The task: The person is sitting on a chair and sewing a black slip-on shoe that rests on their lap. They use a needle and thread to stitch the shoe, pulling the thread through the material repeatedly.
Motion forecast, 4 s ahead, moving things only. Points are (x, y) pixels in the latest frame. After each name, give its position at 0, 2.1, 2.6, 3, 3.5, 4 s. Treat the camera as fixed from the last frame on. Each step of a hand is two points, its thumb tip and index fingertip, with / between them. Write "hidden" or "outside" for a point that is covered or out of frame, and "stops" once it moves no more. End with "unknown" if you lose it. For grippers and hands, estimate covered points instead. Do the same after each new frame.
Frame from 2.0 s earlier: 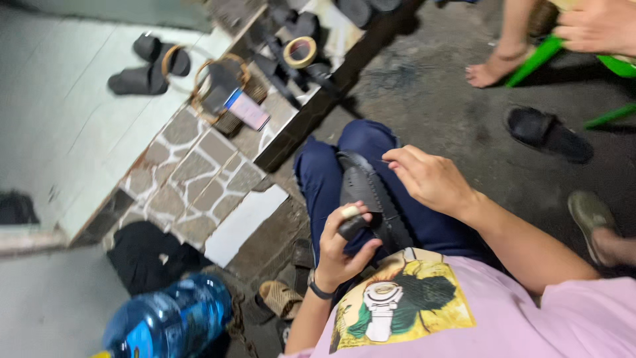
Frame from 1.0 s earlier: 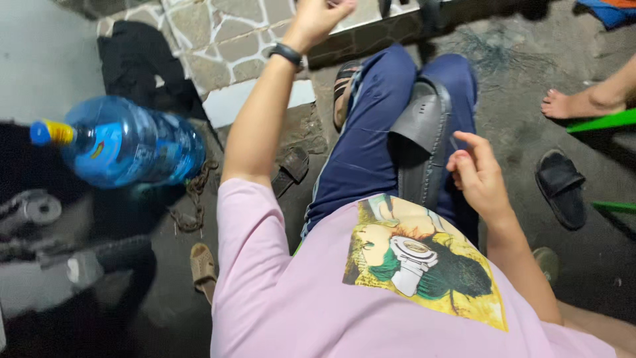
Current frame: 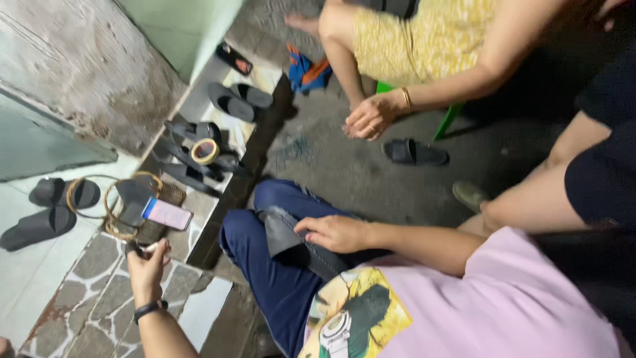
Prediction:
right hand: (308, 242)/(297, 235) (302, 242)/(296, 243) (325, 198)/(316, 198) (313, 205)/(298, 206) (313, 208)/(296, 213) (294, 218)/(289, 217)

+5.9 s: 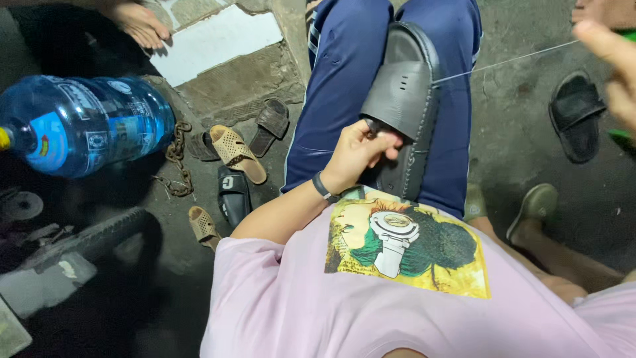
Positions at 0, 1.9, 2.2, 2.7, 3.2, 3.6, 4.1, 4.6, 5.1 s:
sewing awl needle: hidden hidden (439, 80) (431, 96) (477, 75) (440, 93) (440, 108) (430, 87) hidden
thin sewing thread: (502, 62) hidden (356, 124) (420, 99) (445, 74) (427, 88) (365, 125) (420, 87) (423, 154)
left hand: (396, 143)/(397, 140) (354, 120)/(332, 124) (357, 146)/(328, 142) (352, 159)/(365, 169) (304, 113)/(279, 58) (357, 122)/(341, 116) (363, 155)/(362, 164) (371, 155)/(364, 70) (415, 157)/(427, 54)

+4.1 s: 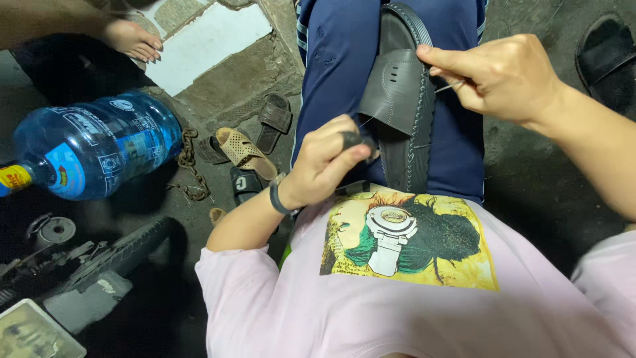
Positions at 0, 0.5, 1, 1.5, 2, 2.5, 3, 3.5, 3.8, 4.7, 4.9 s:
black slip-on sandal: (401, 97) (400, 96) (421, 92) (410, 122) (410, 89) (399, 75) stops
sewing awl needle: (449, 87) (437, 64) hidden hidden hidden hidden hidden hidden hidden (444, 64) (449, 55)
thin sewing thread: (366, 121) (424, 69) (434, 144) (433, 143) (432, 141) (430, 140) (322, 155) (413, 120) (405, 119) (421, 122) (426, 126)
left hand: (366, 159)/(368, 165) (377, 152)/(358, 62) (425, 146)/(428, 32) (395, 133)/(393, 30) (398, 123)/(386, 55) (362, 155)/(374, 146) (393, 125)/(401, 112) (398, 106)/(392, 87) (398, 103)/(405, 89) (389, 105)/(398, 98) (390, 101)/(397, 94)
right hand: (447, 72)/(424, 59) (466, 76)/(439, 60) (489, 73)/(461, 58) (432, 77)/(422, 75) (431, 81)/(418, 63) (442, 83)/(442, 65) (460, 63)/(456, 57) (456, 64)/(457, 56) (453, 59)/(464, 55) (470, 69)/(443, 53) (503, 59)/(458, 43)

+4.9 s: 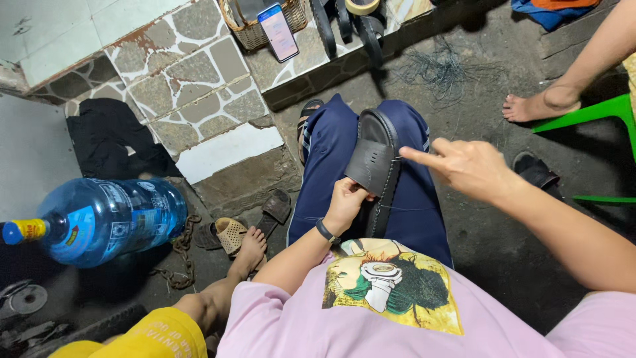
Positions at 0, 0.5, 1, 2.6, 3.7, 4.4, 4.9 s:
black slip-on sandal: (376, 169) (372, 171) (371, 175) (371, 175) (387, 200) (378, 186) (374, 187)
sewing awl needle: (404, 159) (404, 175) (403, 191) hidden hidden hidden (407, 186)
thin sewing thread: (397, 208) (426, 154) (395, 176) (544, 175) hidden hidden (324, 224)
left hand: (372, 194)/(377, 189) (368, 206)/(374, 205) (333, 216)/(328, 227) (248, 179)/(253, 167) (390, 186)/(380, 175) (375, 182)/(387, 154) (379, 164)/(385, 144)
right hand: (437, 163)/(408, 152) (491, 175)/(463, 142) (413, 202)/(402, 206) (610, 101)/(599, 96) (403, 183)/(397, 173) (395, 179)/(389, 162) (398, 190)/(396, 170)

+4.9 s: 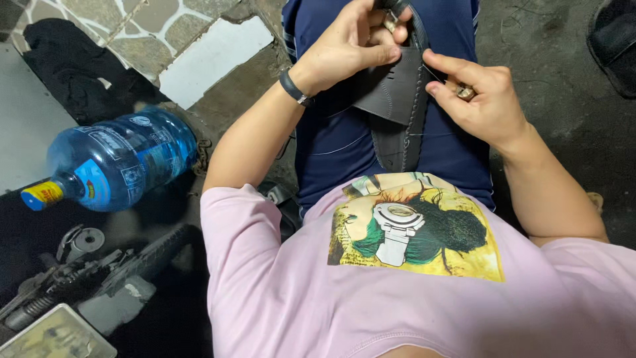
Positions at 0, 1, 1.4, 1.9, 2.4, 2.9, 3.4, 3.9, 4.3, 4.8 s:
black slip-on sandal: (396, 92) (399, 84) (391, 96) (400, 73) (408, 72) (417, 69) (434, 65) (425, 76) (424, 73) (428, 79)
sewing awl needle: (444, 83) (461, 103) (432, 92) (480, 49) (443, 50) (446, 50) hidden hidden hidden hidden
thin sewing thread: (333, 151) (337, 140) (381, 44) (313, 34) (406, 29) (334, 44) hidden hidden hidden hidden
left hand: (402, 56)/(410, 20) outside/(387, 16) outside unknown
right hand: (430, 90)/(428, 60) (448, 101)/(436, 93) (451, 93)/(433, 87) (504, 63)/(487, 49) (476, 70)/(449, 47) (473, 67)/(453, 47) (466, 60)/(467, 42) (441, 70)/(447, 54) (441, 70)/(446, 49) (446, 69)/(454, 44)

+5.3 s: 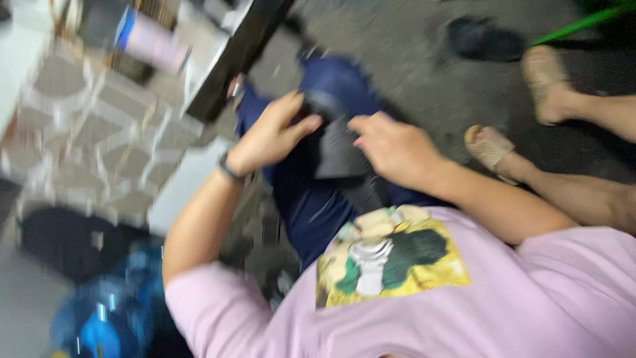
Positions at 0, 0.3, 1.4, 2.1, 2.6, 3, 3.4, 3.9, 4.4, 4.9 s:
sewing awl needle: hidden (355, 132) (393, 108) hidden hidden (363, 144) (359, 136) (353, 132) stops
thin sewing thread: hidden (288, 216) (359, 122) (362, 127) (338, 107) (343, 177) (310, 127) (261, 142) (261, 142) (295, 217)
left hand: (320, 128)/(310, 126) (322, 118)/(327, 112) (308, 135)/(307, 134) (276, 127)/(275, 133) (304, 142)/(291, 134) (300, 127)/(323, 139) (271, 102)/(294, 114) (359, 189)/(322, 131) (349, 161)/(327, 131) (312, 140)/(303, 135)
right hand: (359, 148)/(351, 131) (361, 144)/(355, 125) (436, 122)/(401, 98) (381, 126)/(380, 123) (355, 85)/(348, 95) (360, 128)/(337, 123) (369, 145)/(346, 127) (374, 124)/(353, 125) (373, 135)/(352, 129) (364, 142)/(354, 123)

